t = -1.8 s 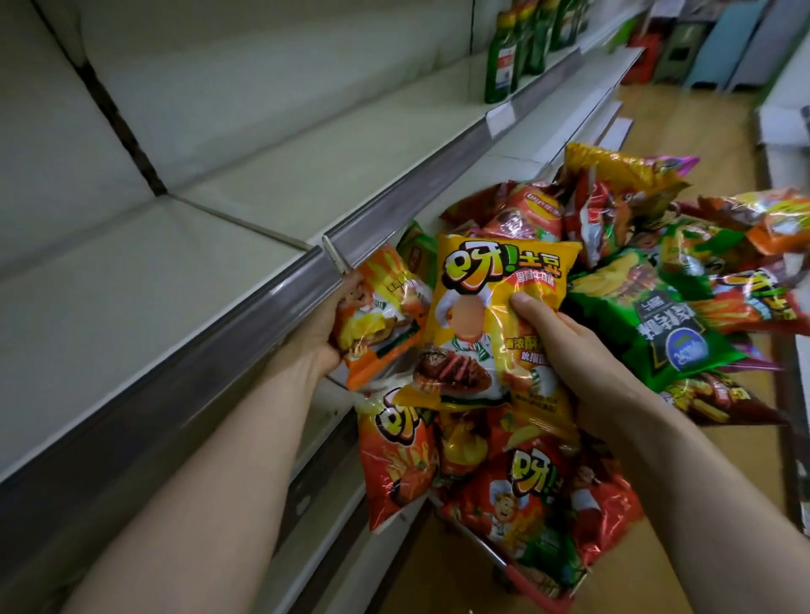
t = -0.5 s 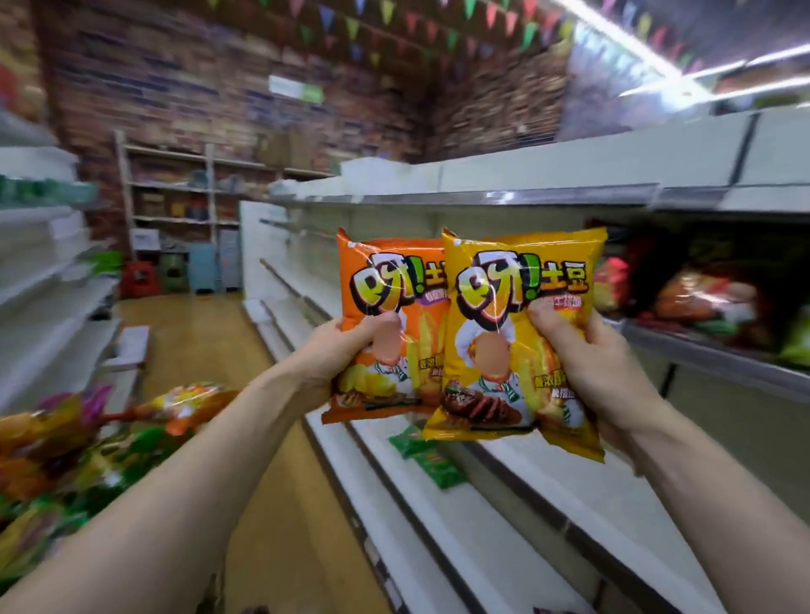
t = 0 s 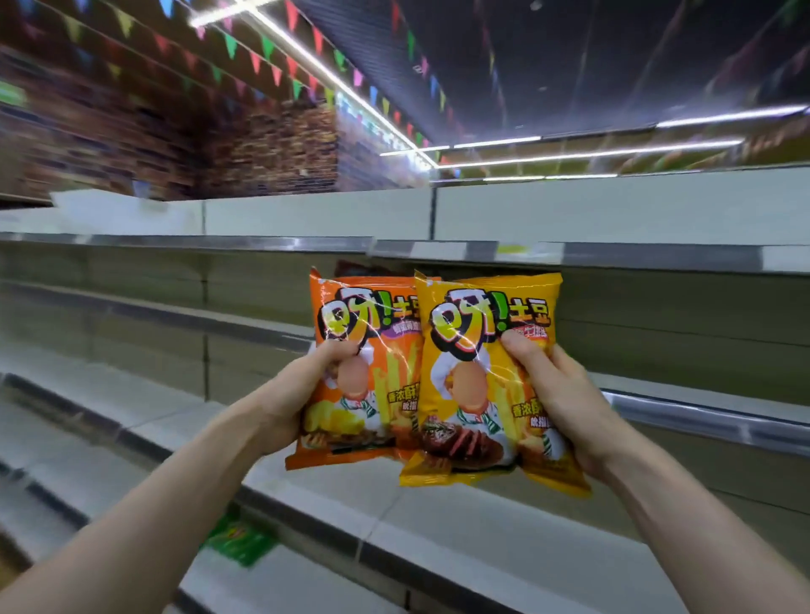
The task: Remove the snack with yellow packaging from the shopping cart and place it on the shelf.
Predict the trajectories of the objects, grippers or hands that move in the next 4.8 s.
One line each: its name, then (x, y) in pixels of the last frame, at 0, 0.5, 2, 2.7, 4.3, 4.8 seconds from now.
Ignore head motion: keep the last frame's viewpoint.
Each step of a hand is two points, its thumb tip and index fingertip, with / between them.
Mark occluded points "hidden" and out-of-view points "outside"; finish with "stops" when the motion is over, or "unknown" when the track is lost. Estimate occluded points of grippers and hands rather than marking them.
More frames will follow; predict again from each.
yellow snack bag: (487, 377) (733, 370) (656, 341) (630, 330) (613, 331) (610, 326)
orange snack bag: (367, 367) (582, 352) (576, 322) hidden hidden hidden
left hand: (364, 350)/(379, 362) (593, 322)/(585, 348) (562, 297)/(557, 300) (569, 283)/(559, 298) unknown
right hand: (501, 335)/(494, 342) (729, 321)/(707, 350) (653, 315)/(639, 328) (625, 308)/(614, 315) (644, 297)/(627, 320) (651, 390)/(636, 369)

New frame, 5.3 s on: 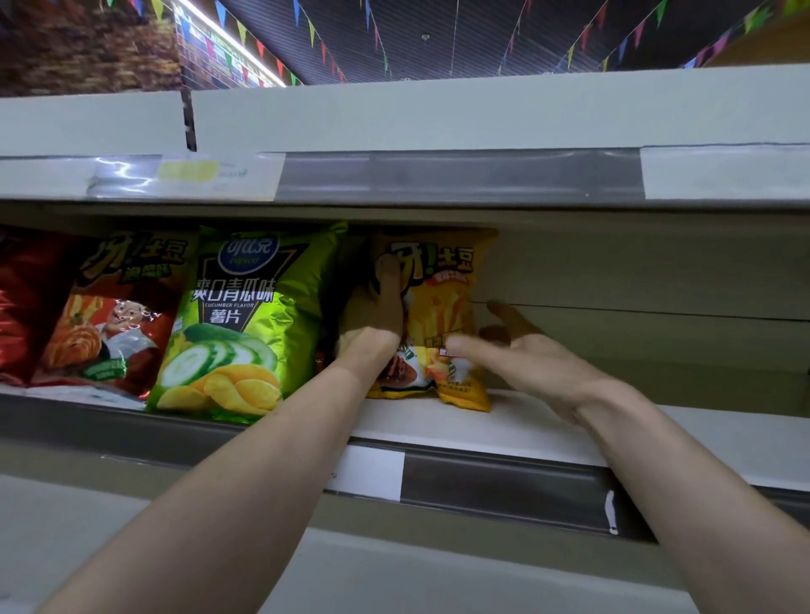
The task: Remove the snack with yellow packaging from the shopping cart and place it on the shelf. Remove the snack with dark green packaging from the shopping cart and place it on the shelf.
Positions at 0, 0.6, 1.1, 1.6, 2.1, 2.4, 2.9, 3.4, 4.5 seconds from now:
yellow snack bag: (430, 317) (422, 317) (429, 310) (431, 357) hidden hidden hidden hidden hidden
left hand: (389, 299)/(402, 326) (385, 263)/(370, 259) (393, 274)/(371, 273) (217, 464)/(229, 450) unknown
right hand: (443, 347)/(465, 354) (424, 324)/(429, 322) (431, 316)/(442, 328) (303, 465)/(272, 431) unknown

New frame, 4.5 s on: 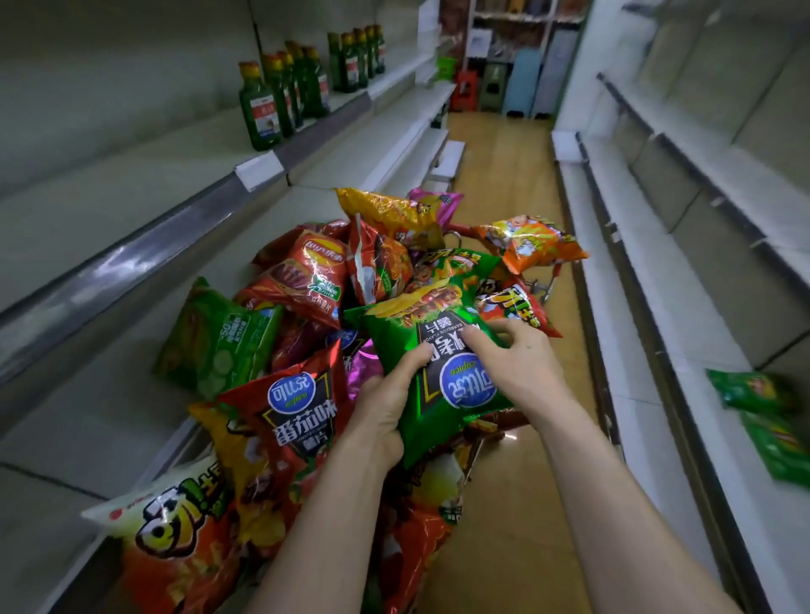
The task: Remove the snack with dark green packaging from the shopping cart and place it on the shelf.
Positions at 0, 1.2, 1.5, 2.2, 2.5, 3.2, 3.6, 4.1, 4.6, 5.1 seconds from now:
dark green barbecue chip bag: (430, 358) outside outside hidden hidden hidden hidden hidden hidden hidden
left hand: (442, 349)/(444, 363) outside/(783, 442) outside unknown
right hand: (456, 318)/(477, 321) outside outside unknown

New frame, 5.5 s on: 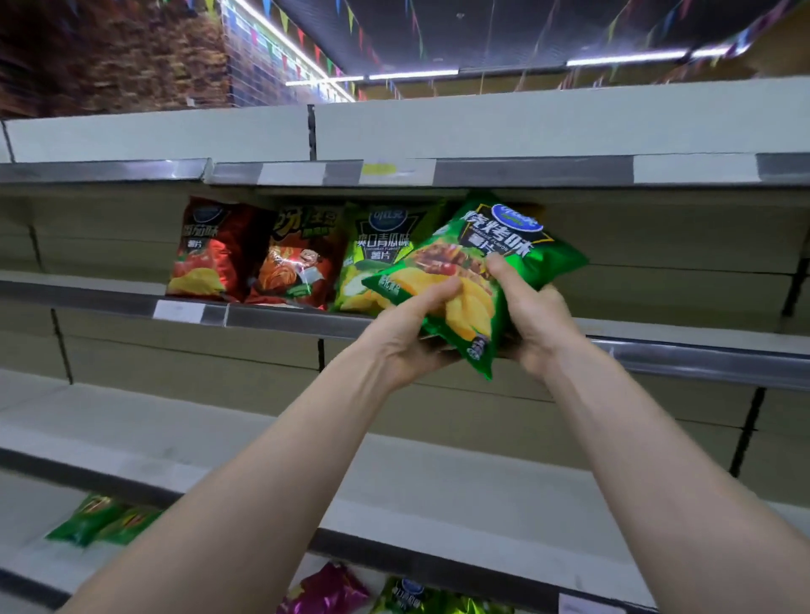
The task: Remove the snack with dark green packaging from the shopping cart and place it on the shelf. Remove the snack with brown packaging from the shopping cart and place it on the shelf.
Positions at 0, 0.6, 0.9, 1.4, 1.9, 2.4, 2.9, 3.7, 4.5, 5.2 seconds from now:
dark green barbecue chip bag: (475, 272) (499, 255) (501, 259) (505, 259) (502, 263) (514, 270) hidden hidden hidden hidden
left hand: (461, 287)/(457, 291) (503, 261)/(445, 233) (519, 289)/(446, 247) (504, 259)/(489, 213) (499, 265)/(488, 232) (385, 277)/(372, 263) outside unknown
right hand: (475, 250)/(493, 273) (523, 241)/(517, 251) (524, 241)/(529, 263) (521, 246)/(535, 253) (512, 273)/(509, 243) (414, 297)/(400, 277) (5, 486)/outside unknown

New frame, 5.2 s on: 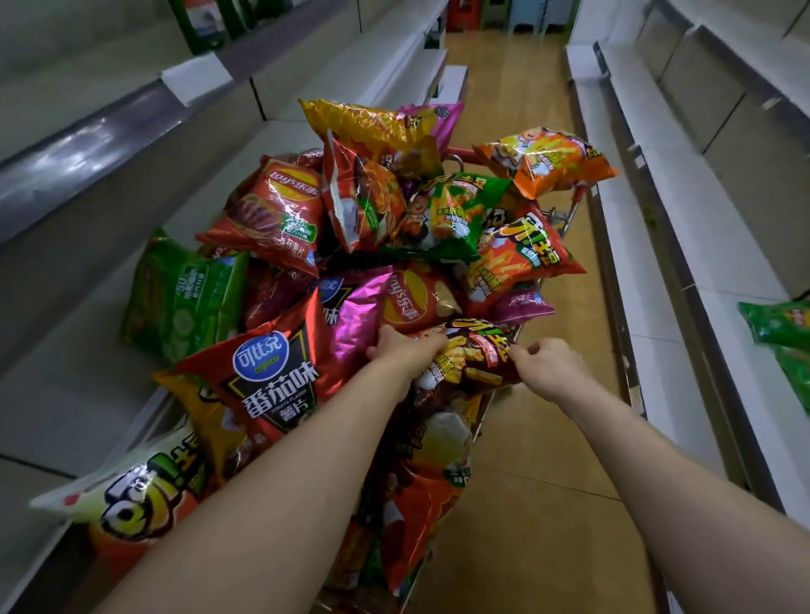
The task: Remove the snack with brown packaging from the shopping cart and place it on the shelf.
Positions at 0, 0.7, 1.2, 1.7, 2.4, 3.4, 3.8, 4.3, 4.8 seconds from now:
brown snack bag: (466, 357) (471, 265) (475, 249) (443, 213) (372, 218) (241, 29) hidden hidden hidden
red Lay's chip bag: (272, 215) (272, 215) (272, 215) (272, 215) (285, 218) (220, 119) (750, 196) hidden hidden
left hand: (457, 336)/(399, 330) (451, 247)/(407, 271) (436, 249)/(419, 278) (364, 193)/(350, 213) (310, 190)/(267, 202) (225, 146)/(247, 191) unknown
right hand: (511, 342)/(522, 360) (485, 203)/(509, 229) (455, 226)/(475, 219) (416, 186)/(454, 181) (351, 202)/(376, 183) unknown

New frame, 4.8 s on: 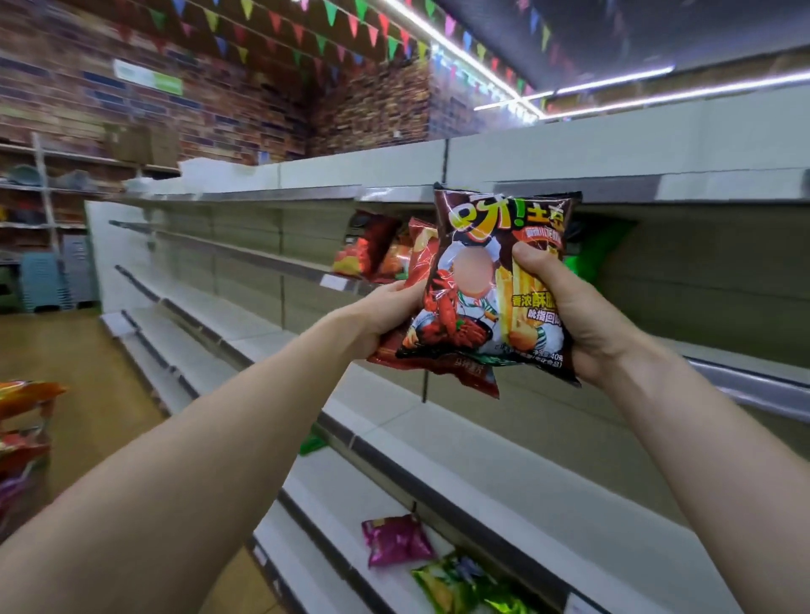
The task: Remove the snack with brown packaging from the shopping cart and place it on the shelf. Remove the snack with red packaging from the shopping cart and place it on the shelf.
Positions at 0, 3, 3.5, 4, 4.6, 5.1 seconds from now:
brown snack bag: (497, 281) (677, 287) (676, 286) (681, 286) (674, 275) hidden
left hand: (456, 280)/(445, 299) (653, 261)/(637, 272) (648, 255)/(632, 262) (670, 263)/(663, 246) (586, 260)/(584, 258) (274, 302)/(273, 299)
right hand: (510, 251)/(485, 257) (683, 265)/(677, 294) (683, 266)/(720, 236) (692, 296)/(691, 270) (608, 289)/(606, 281) (311, 332)/(312, 332)

